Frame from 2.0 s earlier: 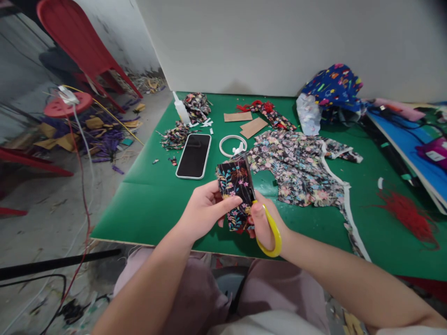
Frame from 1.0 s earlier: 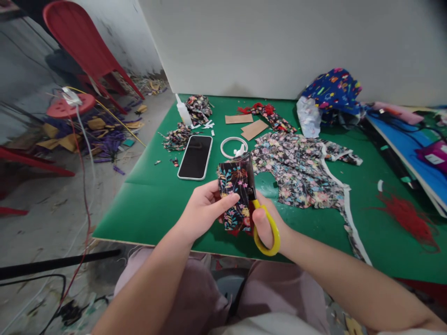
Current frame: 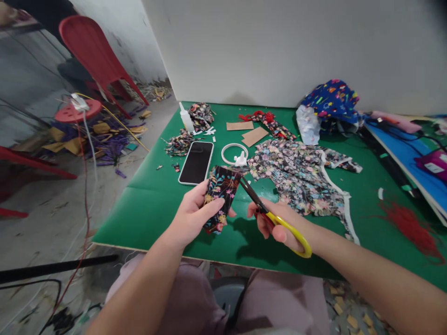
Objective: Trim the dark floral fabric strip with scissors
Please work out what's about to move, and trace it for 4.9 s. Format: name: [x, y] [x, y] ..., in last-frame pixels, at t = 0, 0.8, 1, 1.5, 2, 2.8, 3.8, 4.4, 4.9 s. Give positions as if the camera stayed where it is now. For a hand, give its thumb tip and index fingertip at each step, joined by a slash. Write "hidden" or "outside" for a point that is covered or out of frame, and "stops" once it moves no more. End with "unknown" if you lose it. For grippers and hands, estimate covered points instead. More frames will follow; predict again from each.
dark floral fabric strip: [221, 196] [232, 204] [234, 204] [236, 205] stops
scissors with yellow and red handles: [267, 213] [277, 217] [277, 216] [285, 212] stops
left hand: [226, 200]/[225, 191] [238, 209]/[237, 199] [238, 211]/[237, 204] [241, 211]/[240, 206] [240, 211]/[239, 209] [244, 210]/[240, 207] stops
right hand: [285, 236]/[249, 218] [295, 236]/[259, 221] [283, 234]/[260, 222] [290, 225]/[272, 222] [278, 219]/[276, 221] [318, 237]/[270, 217] [304, 232]/[272, 220] [302, 216]/[277, 221] [296, 217]/[276, 222]

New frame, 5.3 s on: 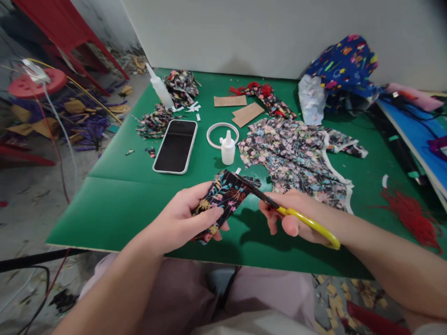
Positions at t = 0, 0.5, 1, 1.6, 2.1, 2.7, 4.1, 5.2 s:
dark floral fabric strip: [219, 202] [221, 203] [221, 204] [227, 206] [227, 206] [229, 206] [249, 183] [197, 174]
scissors with yellow and red handles: [281, 209] [281, 209] [279, 211] [279, 211] [279, 211] [286, 188] [330, 166] [278, 208]
left hand: [228, 208]/[225, 206] [228, 209]/[225, 206] [228, 211]/[227, 208] [234, 214]/[233, 214] [233, 213]/[233, 213] [234, 213]/[236, 210] [261, 231]/[251, 235] [194, 176]/[200, 177]
right hand: [263, 220]/[269, 220] [262, 222]/[272, 221] [311, 256]/[267, 218] [290, 241]/[262, 220] [258, 210]/[266, 223] [270, 204]/[265, 194] [278, 177]/[304, 164] [264, 257]/[259, 202]

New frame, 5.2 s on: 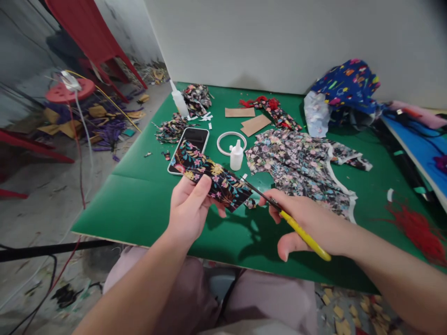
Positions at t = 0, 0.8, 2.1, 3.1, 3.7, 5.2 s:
dark floral fabric strip: [212, 176] [219, 179] [219, 178] [220, 179] stops
left hand: [210, 178]/[213, 179] [218, 180]/[222, 180] [219, 179]/[220, 179] [220, 180]/[223, 181] [222, 180]/[223, 182] [223, 182]/[225, 182]
right hand: [267, 256]/[264, 206] [305, 246]/[263, 224] [274, 230]/[268, 231] [315, 246]/[259, 223] [293, 232]/[267, 230] [290, 258]/[253, 216]

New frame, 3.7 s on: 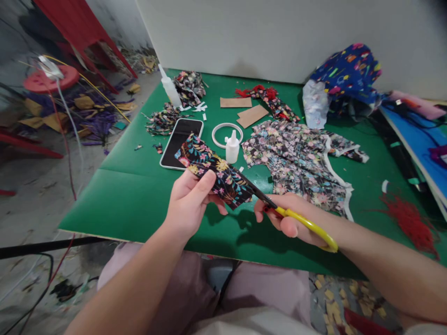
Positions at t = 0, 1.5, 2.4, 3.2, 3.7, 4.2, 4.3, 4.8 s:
dark floral fabric strip: [214, 172] [216, 173] [222, 177] [223, 178] [224, 178] [233, 185] stops
left hand: [215, 173]/[217, 175] [217, 175]/[219, 175] [224, 180]/[224, 181] [225, 181]/[225, 184] [225, 182]/[226, 184] [235, 188]/[233, 193] stops
right hand: [290, 226]/[262, 223] [286, 253]/[249, 210] [276, 221]/[263, 222] [281, 224]/[266, 226] [291, 255]/[254, 219] [288, 246]/[257, 223] [284, 241]/[258, 225] [279, 228]/[263, 227]

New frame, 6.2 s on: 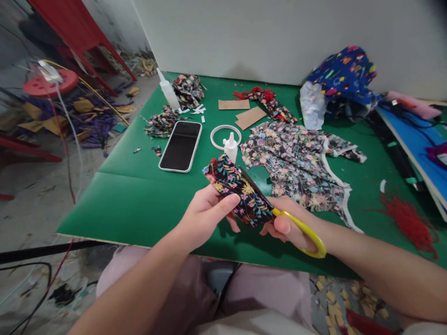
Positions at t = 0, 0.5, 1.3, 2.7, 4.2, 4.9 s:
dark floral fabric strip: [239, 193] [235, 190] [178, 176] [249, 198] [229, 204] [235, 209]
scissors with yellow and red handles: [275, 211] [276, 199] [232, 184] [304, 200] [310, 184] [300, 191]
left hand: [241, 196]/[241, 200] [239, 195]/[239, 201] [173, 181]/[186, 170] [263, 210]/[257, 178] [242, 204]/[245, 193] [247, 207]/[252, 194]
right hand: [284, 226]/[263, 228] [288, 225]/[254, 204] [189, 206]/[214, 181] [263, 198]/[278, 192] [287, 199]/[301, 163] [292, 196]/[291, 169]

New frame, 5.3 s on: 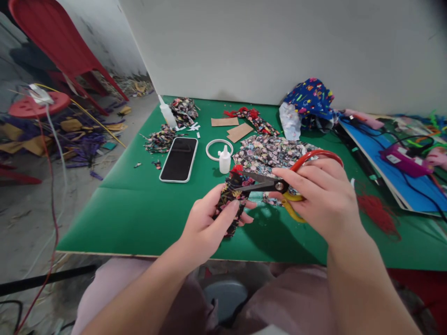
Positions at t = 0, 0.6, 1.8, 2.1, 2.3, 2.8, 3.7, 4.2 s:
scissors with yellow and red handles: [282, 186] [275, 192] [273, 191] [272, 191] [271, 192] [278, 184] [275, 184] [274, 183]
left hand: [242, 201]/[246, 191] [240, 197]/[244, 190] [238, 201]/[239, 178] [239, 200]/[235, 163] [239, 199]/[239, 171] [237, 196]/[235, 169] [237, 196]/[233, 164] [239, 197]/[231, 162]
right hand: [278, 191]/[275, 170] [276, 194]/[270, 176] [272, 195]/[267, 177] [272, 196]/[266, 178] [271, 195]/[265, 179] [274, 189]/[273, 170] [273, 189]/[271, 171] [271, 190]/[269, 171]

